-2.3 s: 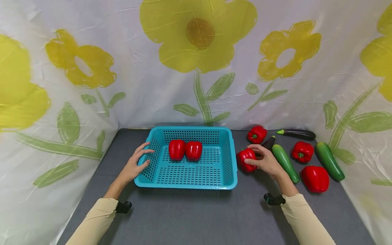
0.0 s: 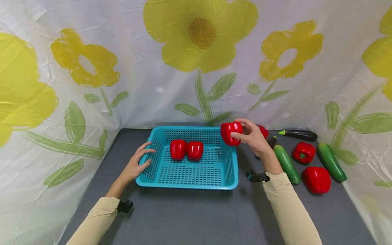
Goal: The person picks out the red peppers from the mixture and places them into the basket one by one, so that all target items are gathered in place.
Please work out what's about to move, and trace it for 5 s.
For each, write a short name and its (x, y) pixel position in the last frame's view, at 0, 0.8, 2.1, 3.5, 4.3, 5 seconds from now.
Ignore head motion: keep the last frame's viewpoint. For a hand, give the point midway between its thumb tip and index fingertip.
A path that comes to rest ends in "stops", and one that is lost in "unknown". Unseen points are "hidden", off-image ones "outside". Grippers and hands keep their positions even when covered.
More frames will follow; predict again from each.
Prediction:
red bell pepper: (231, 133) (218, 133) (210, 139) (212, 148) (212, 151) (213, 152)
right hand: (228, 128) (215, 126) (206, 132) (206, 140) stops

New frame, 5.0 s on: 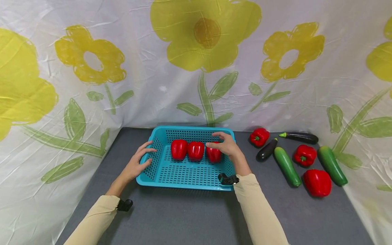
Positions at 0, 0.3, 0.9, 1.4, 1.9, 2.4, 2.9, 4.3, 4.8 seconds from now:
right hand: (205, 139) (207, 137) (215, 134) (226, 138) (235, 143) (250, 146) (268, 150) (316, 164) (311, 172)

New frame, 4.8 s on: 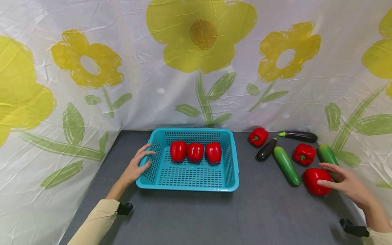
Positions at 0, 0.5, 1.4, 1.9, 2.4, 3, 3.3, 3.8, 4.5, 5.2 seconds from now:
red bell pepper: (317, 182) (317, 181) (317, 176) (311, 170) (303, 164) (288, 154) (275, 152) (258, 146) (241, 141) (228, 141)
right hand: (311, 170) (308, 172) (308, 167) (304, 161) (296, 155) (280, 146) (266, 145) (250, 140) (235, 136) (223, 137)

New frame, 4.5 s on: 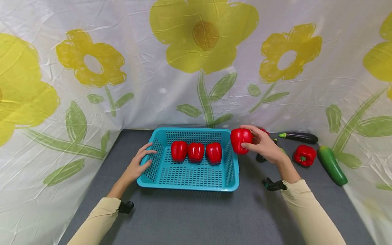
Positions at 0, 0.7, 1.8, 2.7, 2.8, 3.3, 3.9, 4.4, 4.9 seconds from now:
red bell pepper: (241, 141) (229, 141) (202, 145) (186, 150) (184, 150) (179, 152) (179, 157) (177, 163) (176, 167)
right hand: (236, 137) (224, 138) (197, 139) (181, 144) (180, 143) (176, 145) (175, 149) (174, 156) (172, 160)

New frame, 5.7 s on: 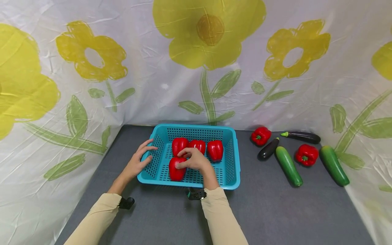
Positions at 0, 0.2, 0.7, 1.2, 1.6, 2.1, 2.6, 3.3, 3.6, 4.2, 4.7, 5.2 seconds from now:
right hand: (174, 160) (174, 157) (183, 148) (190, 144) (198, 145) (215, 150) (236, 149) (271, 154) (285, 155) (304, 150) (301, 147) (298, 149)

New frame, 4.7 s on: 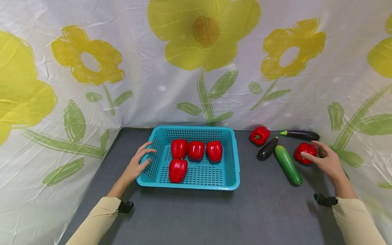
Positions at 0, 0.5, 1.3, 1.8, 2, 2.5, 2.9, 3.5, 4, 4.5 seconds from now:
red bell pepper: (306, 153) (304, 153) (305, 150) (300, 146) (297, 145) (291, 145) (283, 144) (271, 147) (262, 147) (256, 147)
right hand: (300, 146) (297, 147) (297, 147) (291, 145) (288, 146) (282, 145) (277, 144) (266, 147) (255, 148) (250, 147)

